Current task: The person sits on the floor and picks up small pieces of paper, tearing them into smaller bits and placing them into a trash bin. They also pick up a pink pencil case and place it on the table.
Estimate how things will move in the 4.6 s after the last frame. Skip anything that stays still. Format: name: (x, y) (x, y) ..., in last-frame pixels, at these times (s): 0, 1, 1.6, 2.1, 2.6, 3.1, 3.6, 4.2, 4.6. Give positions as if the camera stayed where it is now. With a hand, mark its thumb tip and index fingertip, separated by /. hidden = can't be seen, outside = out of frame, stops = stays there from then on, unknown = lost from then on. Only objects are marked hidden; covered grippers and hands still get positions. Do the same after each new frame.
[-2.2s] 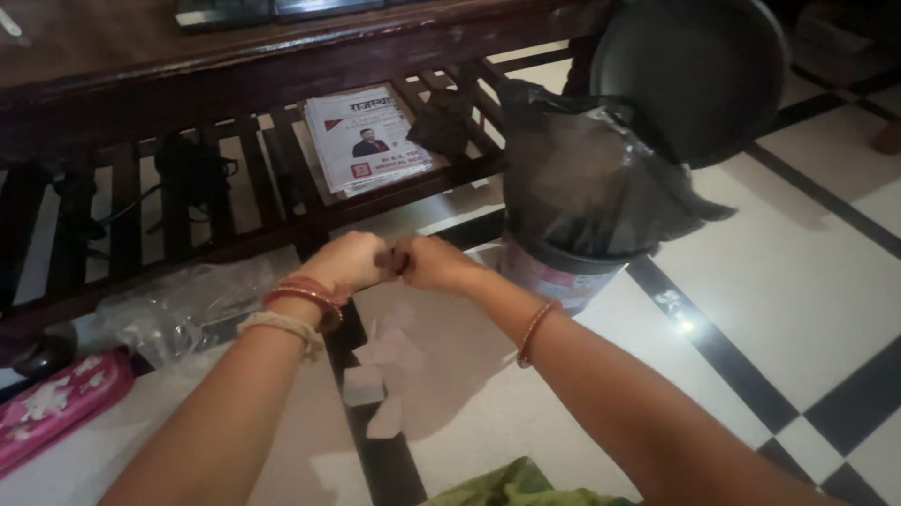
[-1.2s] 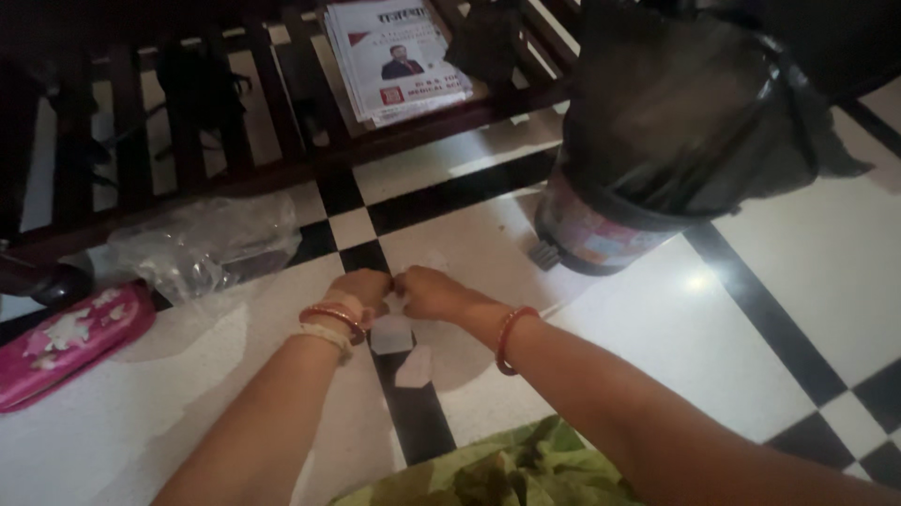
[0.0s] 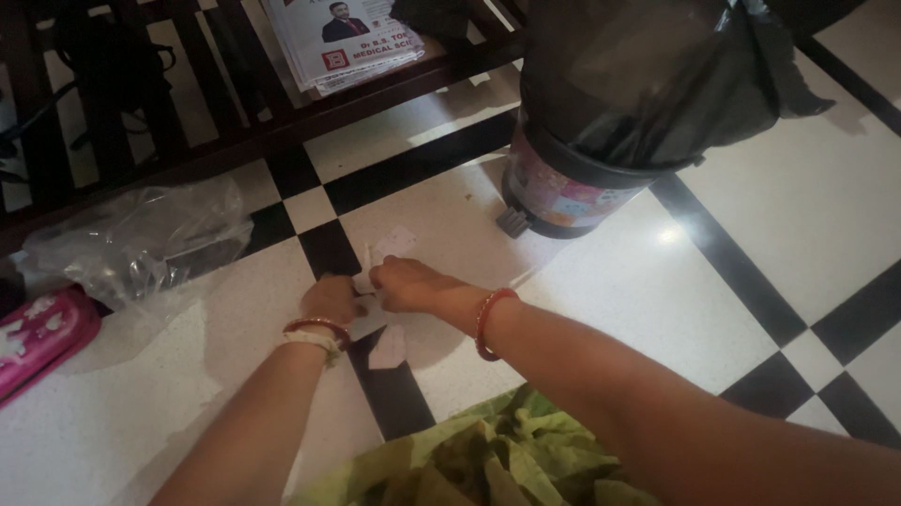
white paper scraps: (369, 320) (362, 295) (390, 238) (460, 179) outside outside outside outside outside
left hand: (365, 312)/(350, 292) (355, 272)/(346, 254) (366, 246)/(390, 219) (431, 169)/(415, 170) outside outside outside outside outside
right hand: (389, 305)/(379, 287) (387, 309)/(385, 304) (409, 227)/(408, 213) (434, 146)/(440, 137) outside outside outside outside outside

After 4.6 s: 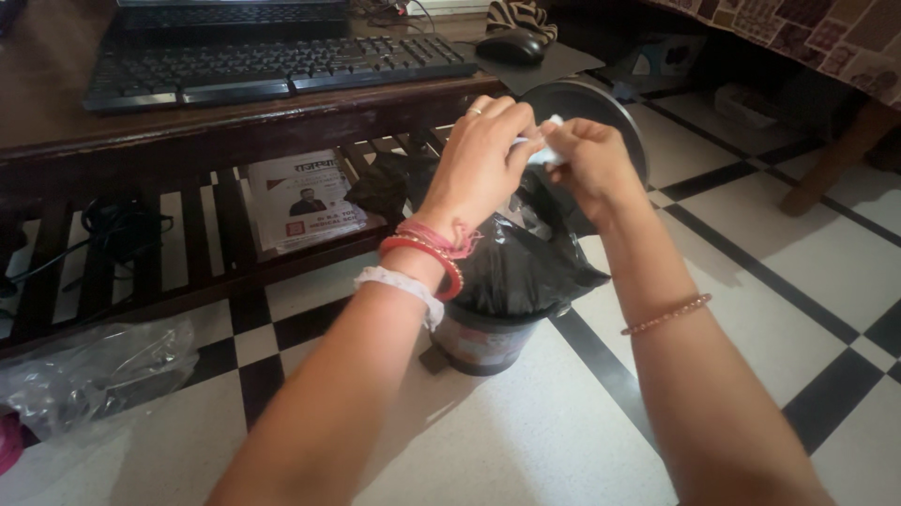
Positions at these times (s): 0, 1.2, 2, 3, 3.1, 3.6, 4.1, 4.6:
small white paper scrap: (311, 371) (311, 371) (311, 371) hidden hidden hidden (297, 344) (324, 267)
left hand: (536, 141)/(525, 138) (445, 145)/(441, 109) (320, 294)/(323, 288) (257, 377)/(266, 368) (248, 381)/(254, 378) (246, 379)/(250, 376) (280, 362)/(274, 361) (315, 264)/(331, 255)
right hand: (548, 123)/(550, 141) (459, 165)/(471, 172) (330, 302)/(330, 290) (305, 378)/(288, 364) (301, 383)/(279, 372) (293, 377)/(292, 377) (312, 344)/(312, 345) (350, 256)/(355, 249)

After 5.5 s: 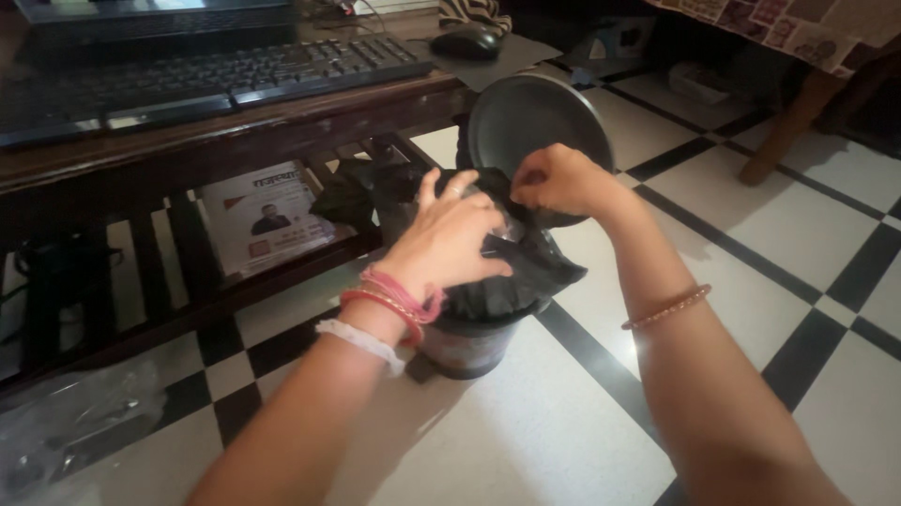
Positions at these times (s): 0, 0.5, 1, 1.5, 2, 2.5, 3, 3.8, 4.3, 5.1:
black trash bag: (500, 267) (493, 265) (479, 263) (484, 253) (482, 268) (457, 265) (474, 259) stops
left hand: (501, 276)/(498, 241) (502, 255)/(497, 243) (490, 247)/(477, 233) (498, 199)/(488, 196) (508, 203)/(483, 203) (398, 190)/(388, 188) (281, 258)/(284, 255) (249, 343)/(252, 337) (240, 395)/(246, 378) (213, 415)/(253, 391)
right hand: (518, 199)/(517, 192) (540, 241)/(550, 234) (567, 177)/(573, 175) (563, 153)/(568, 156) (542, 159)/(554, 154) (433, 147)/(447, 143) (306, 248)/(312, 247) (282, 353)/(294, 342) (285, 403)/(289, 387) (294, 422)/(286, 398)

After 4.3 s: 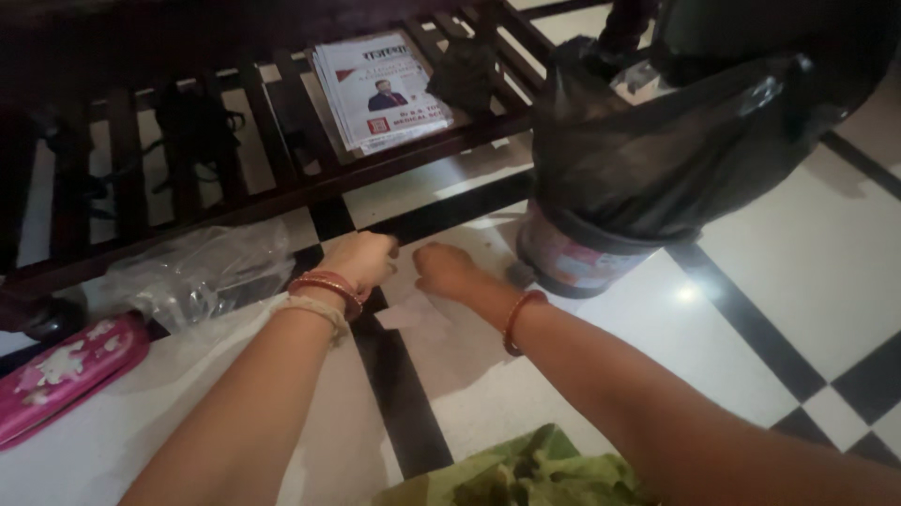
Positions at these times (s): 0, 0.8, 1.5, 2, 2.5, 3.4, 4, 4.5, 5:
larger white paper pieces: (412, 316) (412, 316) (403, 285) (439, 222) (507, 193) (538, 95) (552, 46) outside (707, 12)
left hand: (392, 269)/(393, 254) (361, 285)/(392, 269) (395, 293)/(405, 259) (442, 238)/(429, 234) (506, 173)/(493, 192) (553, 84)/(540, 88) (576, 69)/(567, 68) outside outside/(690, 17)
right hand: (421, 285)/(424, 272) (418, 307)/(410, 283) (418, 293)/(411, 286) (447, 229)/(449, 212) (495, 149)/(500, 167) (541, 26)/(517, 66) outside/(540, 25) outside outside

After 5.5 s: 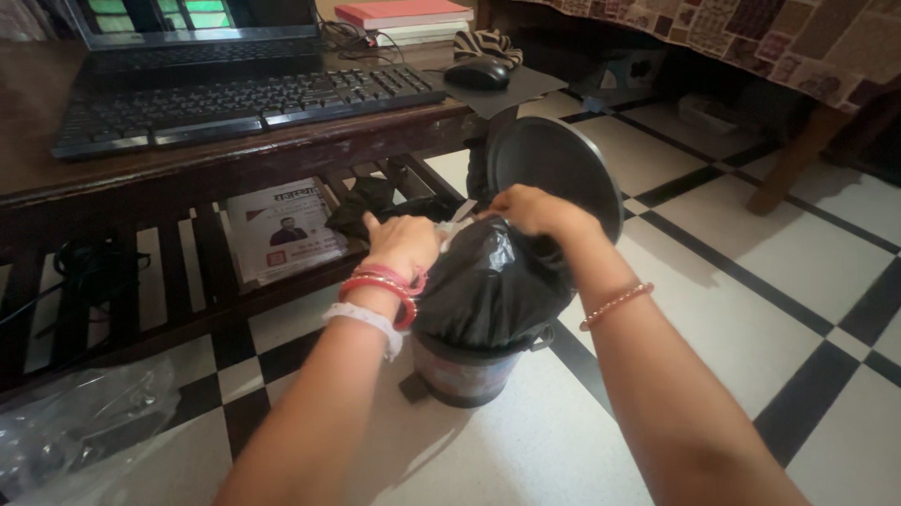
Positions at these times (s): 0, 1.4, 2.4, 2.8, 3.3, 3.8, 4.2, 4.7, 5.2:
tiny white paper scrap: (321, 409) (321, 409) (321, 409) (321, 409) (321, 409) (321, 409) (321, 409) (311, 413) (330, 349)
black trash bag: (486, 281) (468, 279) (461, 272) stops
left hand: (436, 235)/(429, 249) (369, 163)/(368, 159) (313, 319)/(318, 321) (315, 365)/(311, 367) (305, 398)/(311, 379) (281, 421)/(292, 386) (272, 417)/(295, 393) (281, 416)/(293, 400) (307, 349)/(325, 355)
right hand: (492, 212)/(483, 213) (430, 184)/(436, 184) (316, 334)/(318, 323) (324, 375)/(323, 363) (313, 397)/(319, 380) (325, 413)/(318, 390) (323, 412)/(318, 386) (320, 416)/(317, 407) (328, 351)/(324, 341)

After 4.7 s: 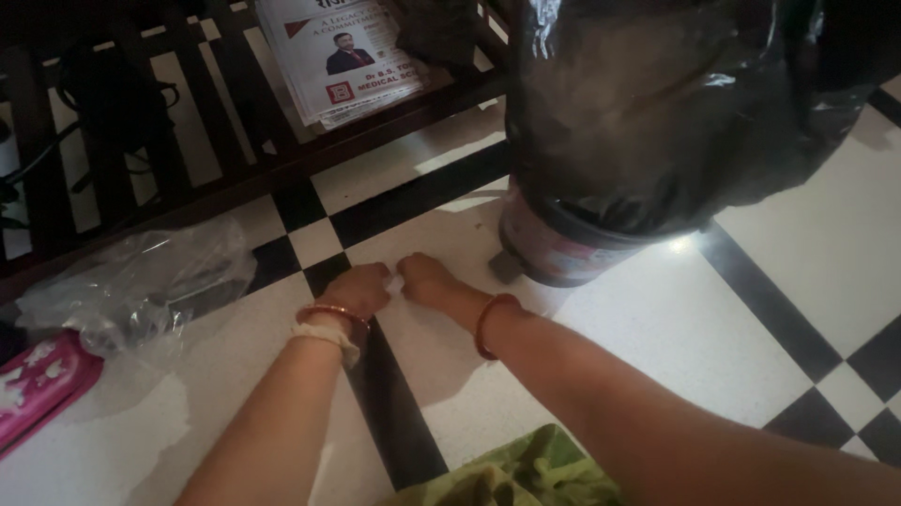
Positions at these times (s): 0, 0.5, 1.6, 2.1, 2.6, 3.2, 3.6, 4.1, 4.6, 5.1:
tiny white paper scrap: (394, 284) (425, 223) outside outside hidden hidden hidden hidden hidden hidden
left hand: (377, 292)/(384, 273) (413, 220)/(430, 228) outside outside outside outside outside/(385, 1) outside/(23, 228) outside outside
right hand: (409, 289)/(404, 279) (427, 222)/(419, 209) outside outside outside outside (409, 3)/outside (7, 226)/(71, 239) outside (73, 347)/(73, 357)

